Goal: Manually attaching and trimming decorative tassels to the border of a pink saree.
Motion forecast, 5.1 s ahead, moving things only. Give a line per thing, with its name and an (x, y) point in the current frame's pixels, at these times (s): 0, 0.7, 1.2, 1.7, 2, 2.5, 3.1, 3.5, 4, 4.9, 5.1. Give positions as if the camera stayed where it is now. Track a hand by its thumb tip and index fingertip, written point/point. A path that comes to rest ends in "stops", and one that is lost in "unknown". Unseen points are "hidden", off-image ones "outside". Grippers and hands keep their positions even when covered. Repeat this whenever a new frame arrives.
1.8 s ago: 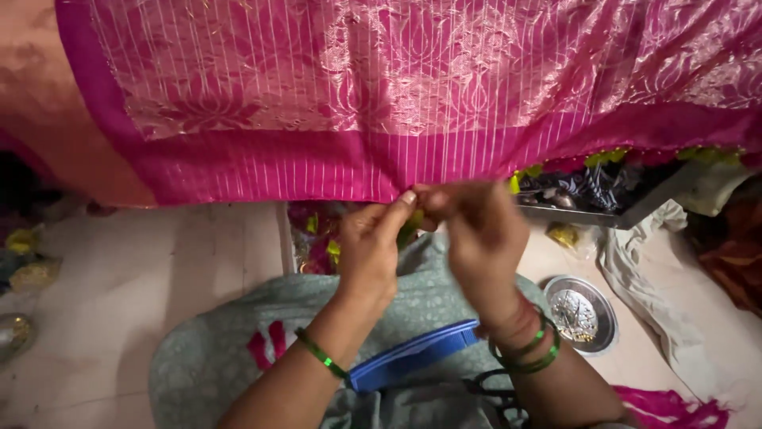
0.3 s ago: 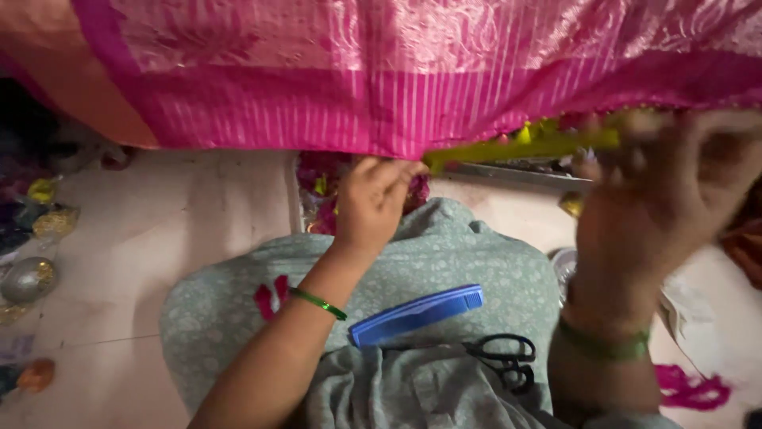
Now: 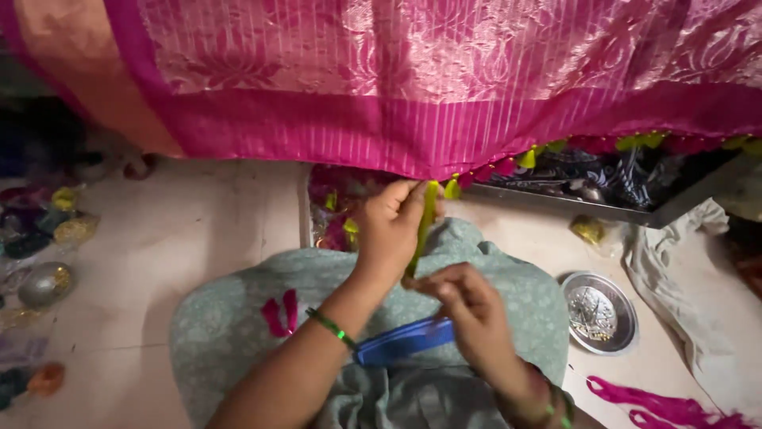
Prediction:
blue plastic comb: (411, 340) (411, 340) (411, 340) (411, 340) (411, 340) (411, 340) (438, 328) (523, 207) (521, 181) (427, 345) (427, 345)
lime green silk thread bundle: (423, 230) (433, 205) (453, 220) (460, 223) (423, 232) (437, 211) (409, 202) (425, 196) (415, 214) (431, 230) (428, 222)
pink saree with lotus pattern: (399, 69) (421, 65) (416, 66) (418, 72) (415, 64) (427, 79) (420, 67) (422, 56) (422, 58) (429, 60) (421, 66)
left hand: (422, 185)/(429, 189) (409, 166)/(414, 168) (435, 164)/(440, 162) (421, 188)/(440, 175) (428, 184)/(440, 186) (431, 185)/(436, 176) (440, 161)/(447, 155) (434, 159)/(443, 167) (435, 165)/(438, 172) (431, 191)/(444, 197) (419, 177)/(421, 173)
right hand: (448, 281)/(435, 280) (444, 194)/(429, 198) (460, 227)/(447, 244) (450, 182)/(439, 207) (424, 244)/(412, 260) (455, 176)/(444, 186) (455, 329)/(439, 313) (504, 211)/(483, 194) (494, 207)/(477, 187) (446, 168)/(437, 184) (444, 182)/(431, 193)

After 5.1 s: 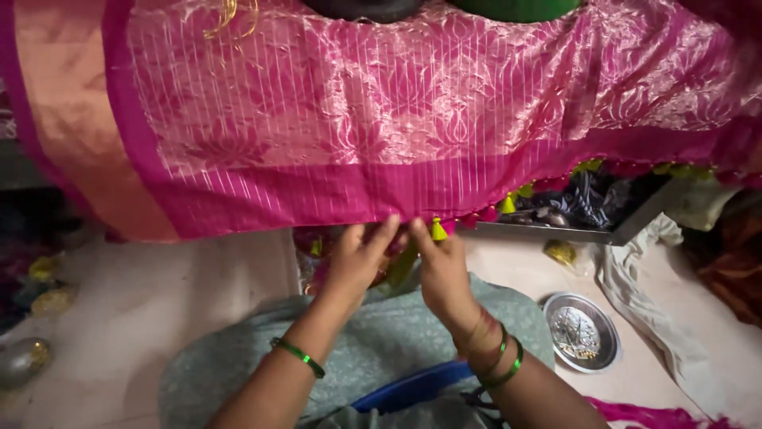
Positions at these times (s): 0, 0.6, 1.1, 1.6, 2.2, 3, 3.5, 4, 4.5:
lime green silk thread bundle: (401, 262) (401, 263) (413, 261) (405, 256) (394, 250) (398, 249) (390, 263) (385, 258) (378, 254)
left hand: (389, 221)/(391, 217) (399, 230)/(397, 220) (408, 224)/(418, 235) (410, 235)/(412, 247) (385, 214)/(393, 218) (397, 222)/(406, 229) (404, 239)/(404, 241) (399, 237)/(390, 246) (384, 225)/(388, 218)
right hand: (412, 224)/(402, 235) (417, 225)/(404, 231) (424, 227)/(438, 224) (277, 93)/(286, 86) (582, 243)/(575, 233) (437, 276)/(431, 237) (435, 242)/(420, 223) (411, 221)/(404, 214) (392, 202)/(399, 198)

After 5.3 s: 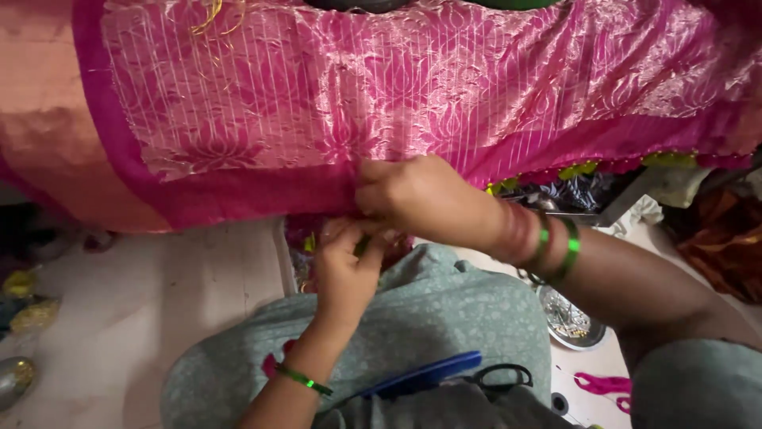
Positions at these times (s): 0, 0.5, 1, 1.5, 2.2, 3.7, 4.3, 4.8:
lime green silk thread bundle: (362, 245) (389, 258) (396, 247) (403, 242) (393, 252) (411, 232) stops
pink saree with lotus pattern: (375, 117) (358, 118) (374, 114) (364, 116) stops
left hand: (388, 231)/(381, 226) (384, 233)/(388, 233) (360, 207)/(375, 222) (389, 230)/(385, 230) (379, 235)/(377, 233) (379, 236)/(387, 217) (376, 222)/(376, 226) (385, 225)/(385, 226)
right hand: (384, 227)/(376, 215) (400, 229)/(402, 228) (405, 219)/(402, 226) (402, 219)/(399, 225) (401, 237)/(390, 212) (414, 233)/(416, 224) (431, 232)/(415, 224) (405, 226)/(404, 194)

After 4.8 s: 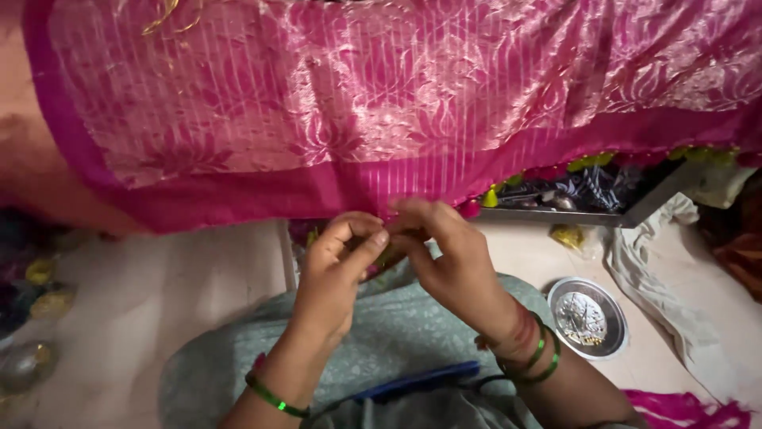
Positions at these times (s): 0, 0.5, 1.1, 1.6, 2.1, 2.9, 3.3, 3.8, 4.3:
black-handled scissors: (491, 385) (491, 385) (491, 385) (491, 402) outside (506, 320) (512, 275) (481, 248) (513, 329)
lime green silk thread bundle: (388, 256) (388, 256) (388, 256) (388, 256) (429, 235) (377, 244) (377, 284) (370, 272) (355, 289)
left hand: (381, 234)/(382, 234) (392, 244)/(390, 246) (367, 231)/(363, 233) (369, 252)/(366, 250) (371, 215)/(369, 214) (367, 207)/(355, 187) (384, 227)/(394, 227) (379, 233)/(389, 236) (364, 258)/(370, 255)
right hand: (401, 237)/(399, 203) (418, 243)/(408, 234) (423, 235)/(425, 236) (494, 410)/(488, 394) outside/(538, 428) (520, 371)/(529, 350) (527, 335)/(540, 295) (491, 306)/(510, 260) (534, 360)/(530, 340)

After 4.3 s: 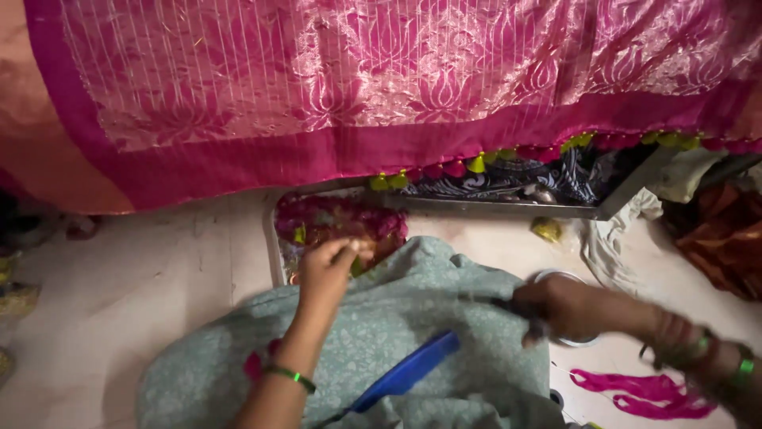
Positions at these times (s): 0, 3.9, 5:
black-handled scissors: (506, 305) hidden (443, 374)
lime green silk thread bundle: (356, 262) outside (683, 129)
pink saree with lotus pattern: (357, 86) (420, 86) (415, 88)
left hand: (360, 242)/(365, 240) (345, 63)/(346, 8) (340, 81)/(322, 39)
right hand: (526, 335)/(522, 317) outside (761, 61)/(720, 87)

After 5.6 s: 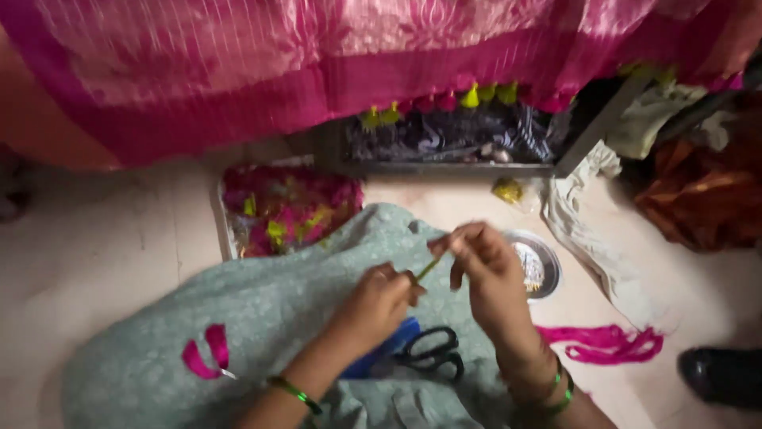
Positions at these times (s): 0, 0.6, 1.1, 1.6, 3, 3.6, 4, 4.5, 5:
lime green silk thread bundle: (426, 269) (417, 256) (373, 187) (389, 194) (346, 200) (353, 182) (349, 176) (412, 130) (351, 177)
pink saree with lotus pattern: (339, 50) (339, 50) (301, 7) (295, 16) (308, 10) (301, 8) (306, 9) (313, 9) (293, 12)
left hand: (411, 297)/(408, 292) (338, 125)/(344, 131) (360, 163)/(363, 146) (359, 170)/(366, 163) (355, 155)/(368, 154) (349, 153)/(371, 158) (346, 138)/(370, 138) (358, 163)/(359, 161) (345, 169)/(364, 169)
right hand: (450, 244)/(449, 244) (423, 209)/(419, 204) (390, 170)/(385, 170) (391, 171)/(387, 173) (375, 150)/(370, 145) (396, 129)/(403, 126) (402, 112)/(406, 109) (505, 75)/(512, 66) (399, 155)/(369, 151)

